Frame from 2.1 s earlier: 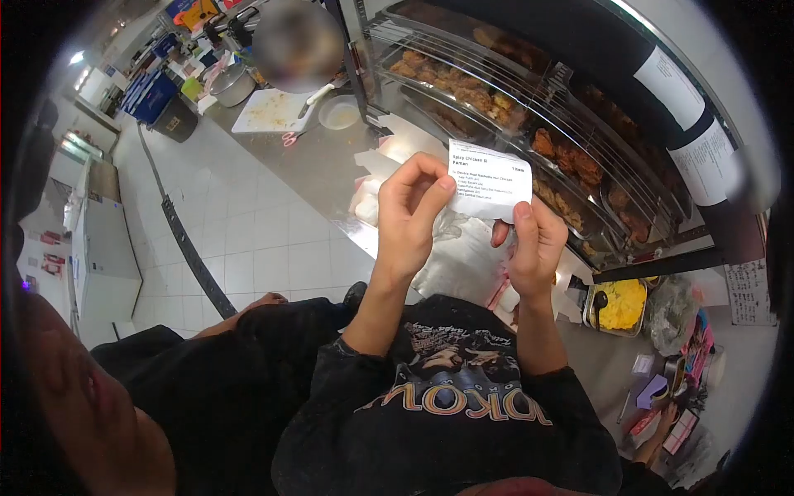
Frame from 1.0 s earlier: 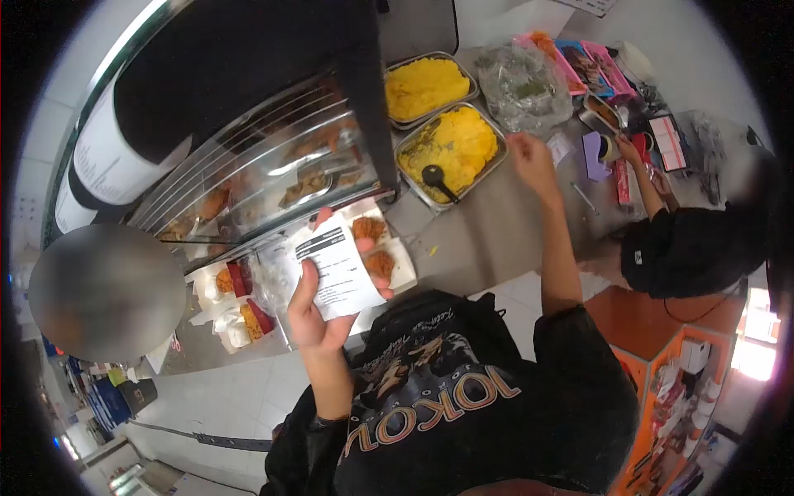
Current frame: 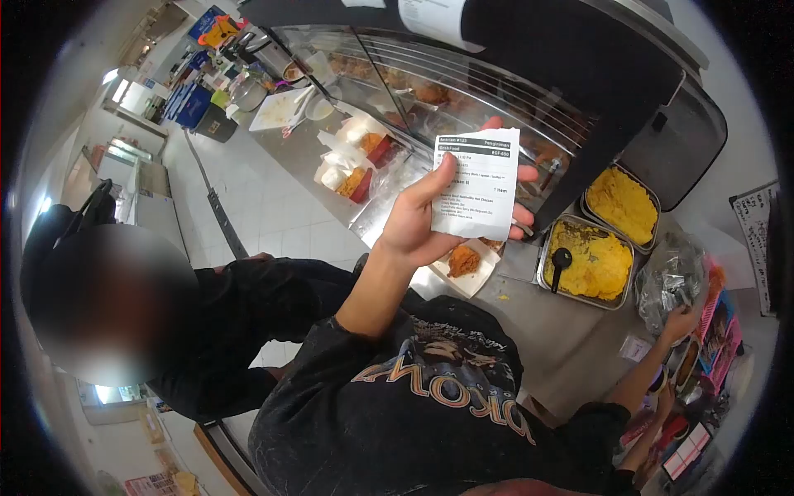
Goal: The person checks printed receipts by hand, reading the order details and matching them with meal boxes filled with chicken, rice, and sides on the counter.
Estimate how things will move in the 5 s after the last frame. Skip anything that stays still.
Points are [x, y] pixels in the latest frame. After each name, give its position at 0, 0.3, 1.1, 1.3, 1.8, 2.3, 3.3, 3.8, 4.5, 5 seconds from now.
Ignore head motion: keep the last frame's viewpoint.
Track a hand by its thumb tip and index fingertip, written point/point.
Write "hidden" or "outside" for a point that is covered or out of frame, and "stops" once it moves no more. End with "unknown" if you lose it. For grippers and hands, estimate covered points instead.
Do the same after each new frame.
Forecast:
short printed receipt: [475, 184] [414, 177] [334, 167] [327, 170] [316, 171] [333, 169] [576, 326] [653, 339] [671, 340] [670, 333]
green sauce packet: hidden hidden [478, 206] [477, 202] [399, 250] [399, 250] hidden hidden hidden hidden
left hand: [442, 151]/[489, 122] [383, 146]/[437, 115] [300, 144]/[352, 124] [295, 148]/[342, 129] [286, 148]/[329, 128] [300, 144]/[351, 128] [581, 301]/[592, 314] [661, 327]/[652, 336] [680, 333]/[666, 336] [679, 321]/[666, 330]
right hand: [686, 305]/[696, 304] [708, 324]/[711, 331] [500, 218]/[499, 201] [502, 216]/[502, 200] [454, 265]/[445, 244] [551, 301]/[527, 297] [658, 320]/[680, 321] [715, 330]/[716, 331] [702, 332]/[704, 329] [720, 315]/[722, 310]

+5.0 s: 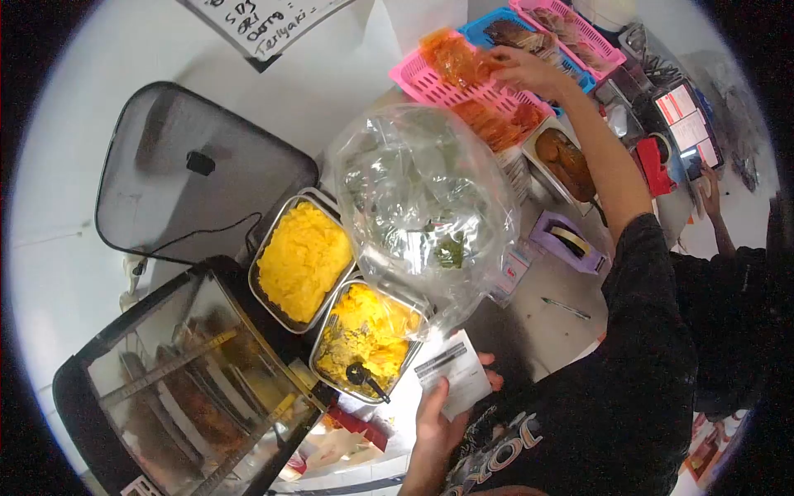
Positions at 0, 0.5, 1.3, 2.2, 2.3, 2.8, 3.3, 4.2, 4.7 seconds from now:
short printed receipt: [453, 374] [399, 328] [404, 321] [392, 442] [381, 474] outside outside outside outside
orange sauce packet: hidden hidden [507, 72] [495, 168] [462, 304] [421, 425] [393, 441] [325, 421] [325, 421]
left hand: [432, 376]/[459, 338] [297, 353]/[383, 262] [310, 333]/[390, 258] [343, 452]/[388, 425] [348, 481]/[375, 461] outside unknown
right hand: [496, 74]/[487, 64] [493, 51]/[476, 54] [501, 72]/[506, 63] [475, 189]/[463, 154] [426, 362]/[415, 342] [396, 460]/[394, 452] [375, 476]/[371, 468] [362, 459]/[361, 451] [399, 471]/[404, 467]

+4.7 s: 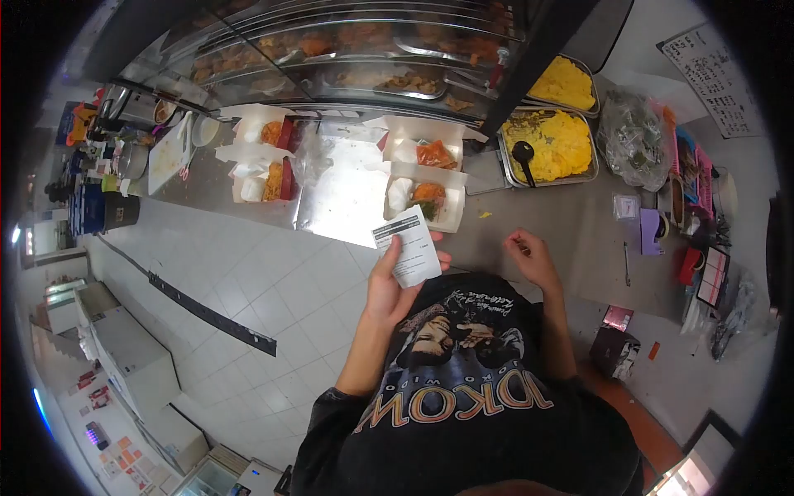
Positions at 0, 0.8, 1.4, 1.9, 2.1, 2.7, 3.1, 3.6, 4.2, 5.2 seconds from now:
short printed receipt: [408, 247] [559, 233] [542, 203] [533, 197] stops
chicken and rice box with green sauce: [423, 200] [423, 200] [423, 200] [429, 203] [440, 207] [531, 253] [615, 232] [615, 232] [615, 232] [619, 219]
chicken and rice box with orange sauce: [426, 153] [426, 153] [426, 153] [426, 153] [426, 153] [426, 153] [424, 155] [434, 229] [553, 255] [569, 240]
left hand: [394, 234]/[427, 226] [568, 232]/[567, 227] [512, 218]/[501, 206] [398, 195]/[390, 192] [399, 199]/[400, 199] [441, 214]/[434, 210] [387, 140]/[382, 144] [392, 226]/[390, 234] [530, 226]/[521, 232] [546, 217]/[537, 220]
right hand: [508, 242]/[510, 243] [578, 243]/[567, 244] [555, 202]/[554, 206] [556, 199]/[557, 203] [520, 214]/[523, 214] [560, 249]/[563, 247] [595, 269]/[581, 267] [549, 243]/[538, 241] [599, 264]/[596, 264] [628, 225]/[626, 229]

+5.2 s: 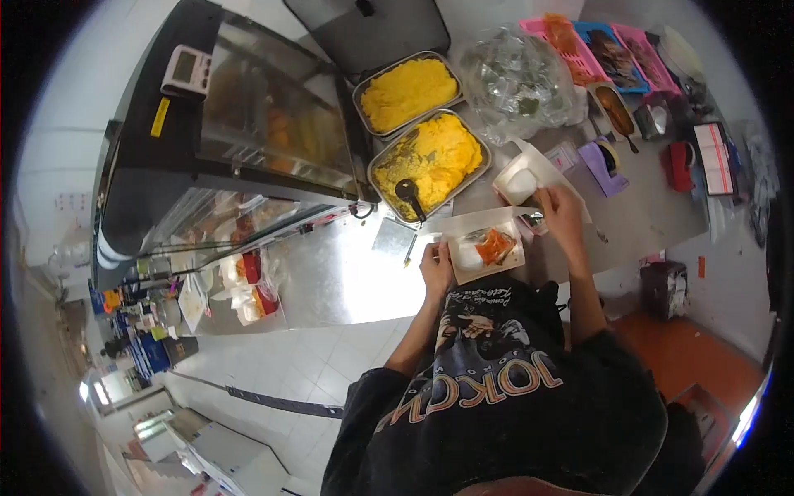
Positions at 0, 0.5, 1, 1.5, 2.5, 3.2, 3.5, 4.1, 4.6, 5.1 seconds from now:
long printed receipt: hidden hidden hidden hidden hidden [227, 301] [227, 306] [226, 306] [245, 296] [236, 312]
left hand: [444, 243]/[443, 247] [455, 254]/[453, 257] [429, 264]/[428, 272] [181, 424]/[178, 419] [239, 306]/[236, 308] [220, 316]/[222, 309] [232, 328]/[234, 326] [231, 327]/[234, 329] [246, 329]/[247, 325] [238, 327]/[239, 316]
right hand: [540, 196]/[545, 199] [523, 248]/[528, 240] [541, 256]/[550, 252] [294, 317]/[300, 305] [267, 310]/[273, 307] [232, 306]/[233, 293] [226, 302]/[224, 289] [224, 301]/[222, 289] [253, 287]/[255, 267] [237, 311]/[232, 293]

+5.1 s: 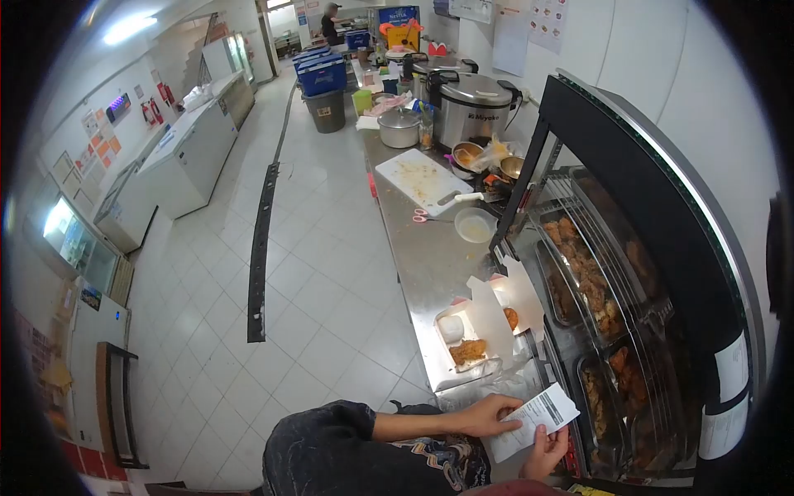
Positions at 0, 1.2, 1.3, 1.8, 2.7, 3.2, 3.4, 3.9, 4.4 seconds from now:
long printed receipt: [535, 419] [523, 438] [521, 441] [515, 447] [519, 447] [516, 447] [516, 447] [511, 444] [507, 433]
left hand: [518, 427]/[524, 417] [523, 433]/[533, 427] [520, 438]/[531, 431] [520, 442]/[528, 436] [519, 444]/[527, 438] [518, 444]/[527, 437] [516, 444]/[525, 437] [514, 439]/[523, 429] [511, 429]/[522, 420]

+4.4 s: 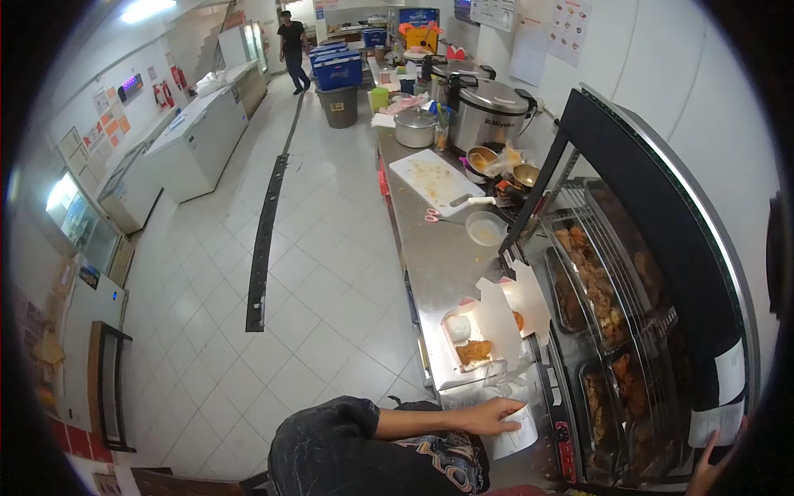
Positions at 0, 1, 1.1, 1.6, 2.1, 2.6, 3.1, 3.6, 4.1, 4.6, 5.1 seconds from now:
long printed receipt: [514, 432] [500, 427] [499, 427] [497, 431] [499, 436] [500, 440] [527, 482] outside [530, 495] [532, 460] [419, 264]
left hand: [518, 428]/[528, 420] [502, 424]/[507, 416] [502, 424]/[508, 415] [501, 428]/[505, 418] [504, 434]/[508, 424] [497, 437]/[500, 428] [533, 475]/[550, 463] outside/[559, 488] [536, 491]/[554, 478] [550, 447]/[558, 425] [449, 333]/[437, 284]

